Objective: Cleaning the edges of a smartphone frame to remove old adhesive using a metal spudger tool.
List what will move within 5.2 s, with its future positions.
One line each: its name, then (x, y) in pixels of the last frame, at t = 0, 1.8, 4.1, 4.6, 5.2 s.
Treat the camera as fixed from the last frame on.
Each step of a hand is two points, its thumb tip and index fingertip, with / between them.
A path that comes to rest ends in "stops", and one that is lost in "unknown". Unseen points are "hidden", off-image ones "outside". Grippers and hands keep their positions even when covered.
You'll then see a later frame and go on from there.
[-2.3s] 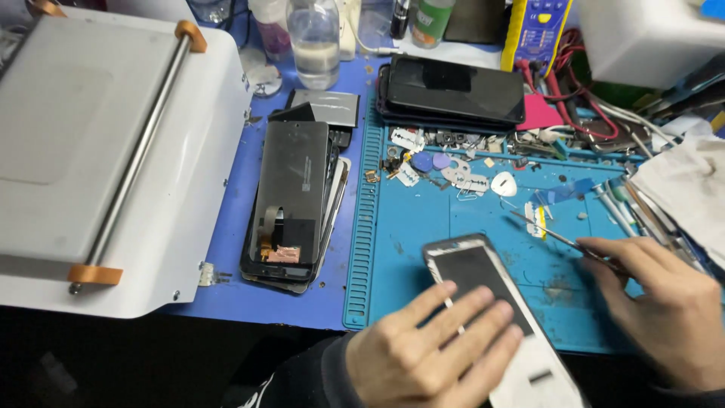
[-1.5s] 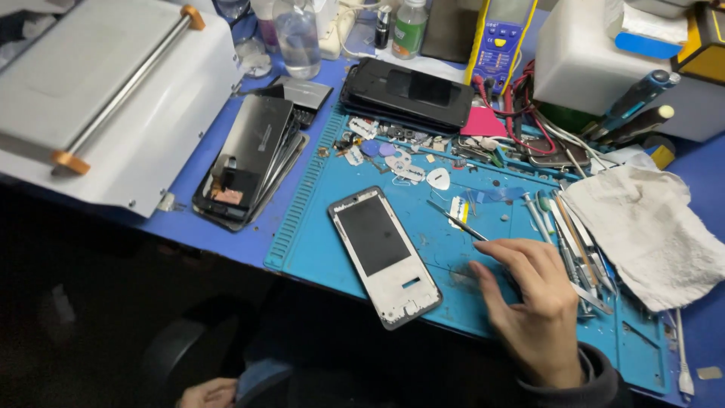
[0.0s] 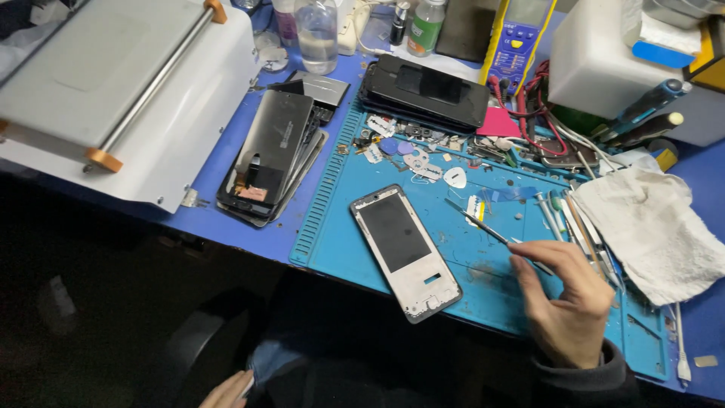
thin metal spudger: (498, 237) (531, 248) stops
white earbuds case: hidden hidden outside outside (497, 31)

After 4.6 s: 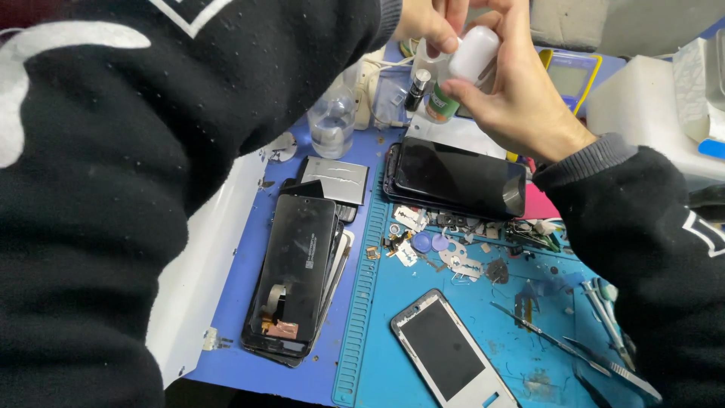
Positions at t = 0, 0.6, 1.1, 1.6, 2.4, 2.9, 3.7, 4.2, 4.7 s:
smartphone frame with black and silver inner plate: (454, 362) (454, 362) (454, 362) (454, 362) (454, 362) outside outside outside outside
thin metal spudger: (546, 337) (546, 337) (546, 337) (546, 337) (546, 337) (588, 366) outside outside outside
white earbuds case: (473, 54) (473, 128) (461, 154) hidden hidden hidden hidden hidden hidden
white charging cable: hidden (421, 121) (397, 131) hidden hidden hidden hidden hidden hidden
right hand: (450, 89)/outside (478, 149)/(463, 112) (506, 147)/(496, 119) outside outside/(620, 403) (610, 397)/(592, 369) outside outside outside

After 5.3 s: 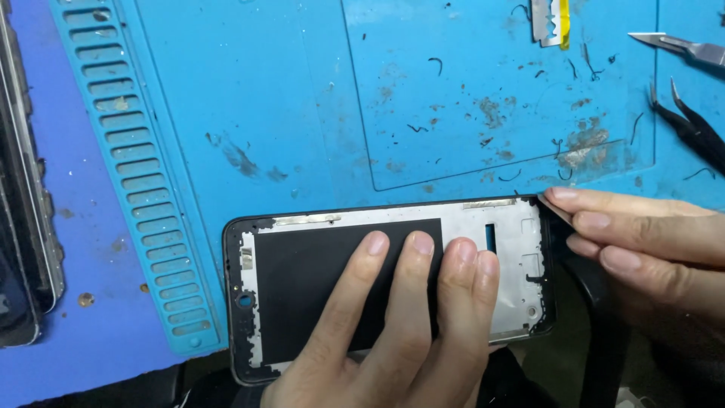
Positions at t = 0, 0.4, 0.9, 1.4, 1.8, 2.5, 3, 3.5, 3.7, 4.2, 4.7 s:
smartphone frame with black and silver inner plate: (391, 287) (386, 283) (379, 291) (367, 292) (371, 292) (375, 292) (375, 289) (367, 290) (365, 294) (352, 302) (340, 303)
thin metal spudger: (564, 216) (563, 216) (540, 215) (543, 209) (487, 215) (600, 195) (582, 196) (556, 206) (557, 209) (526, 215) (560, 210)
left hand: (462, 284)/(486, 256) (466, 278)/(481, 254) (478, 273)/(489, 245) (473, 270)/(481, 242) (466, 266)/(478, 243) (476, 281)/(481, 249) (475, 277)/(480, 246) (472, 270)/(475, 250) (475, 281)/(480, 247) (469, 276)/(472, 249) (464, 286)/(468, 247)
right hand: (624, 253)/(576, 224) (625, 261)/(585, 230) (597, 248)/(569, 223) (595, 242)/(565, 212) (557, 252)/(547, 235) (666, 224)/(627, 189) (641, 227)/(606, 201) (614, 244)/(582, 211) (614, 244)/(590, 217) (580, 247)/(576, 243) (603, 251)/(606, 249)

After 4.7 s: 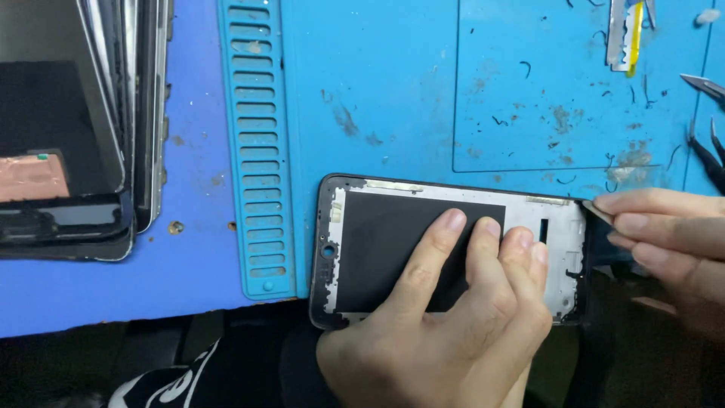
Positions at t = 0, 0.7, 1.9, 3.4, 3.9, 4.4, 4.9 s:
smartphone frame with black and silver inner plate: (451, 256) (446, 260) (453, 258) (470, 251) (464, 240) (474, 241) (564, 325)
thin metal spudger: (604, 216) (602, 219) (571, 212) (544, 202) (494, 205) (511, 210) (574, 190)
left hand: (529, 268)/(539, 232) (530, 263)/(538, 234) (537, 267)/(547, 231) (539, 303)/(544, 282) (549, 291)/(550, 269) (554, 303)/(553, 270) (673, 397)/(679, 404)
right hand: (628, 263)/(633, 261) (647, 251)/(662, 256) (599, 265)/(609, 258) (554, 276)/(560, 252) (457, 251)/(447, 233) (464, 253)/(458, 240) (680, 154)/(677, 115)

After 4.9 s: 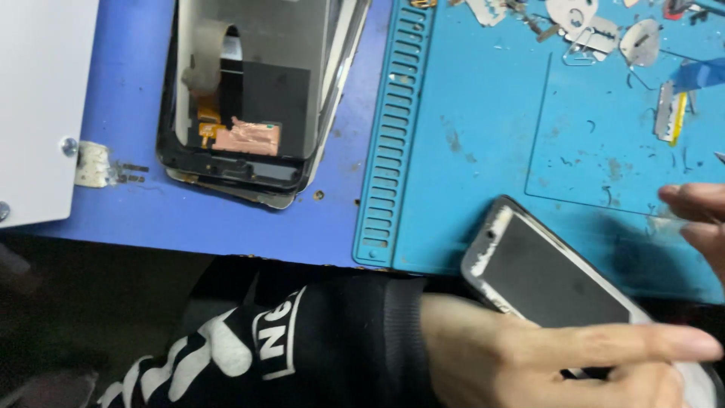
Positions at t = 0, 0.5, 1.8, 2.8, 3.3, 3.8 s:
smartphone frame with black and silver inner plate: (580, 308) (534, 311) (506, 286) stops
thin metal spudger: (591, 237) (611, 245) (547, 254) (531, 238) stops
left hand: (659, 357)/(665, 373) (519, 352)/(543, 350) (500, 293)/(511, 290) (498, 285)/(516, 279) (497, 286)/(519, 279) (500, 294)/(521, 285)
right hand: (687, 227)/(685, 192) (644, 259)/(619, 248) (567, 291)/(590, 277) (590, 267)/(553, 251) (589, 257)/(552, 251) (578, 253)/(556, 253)

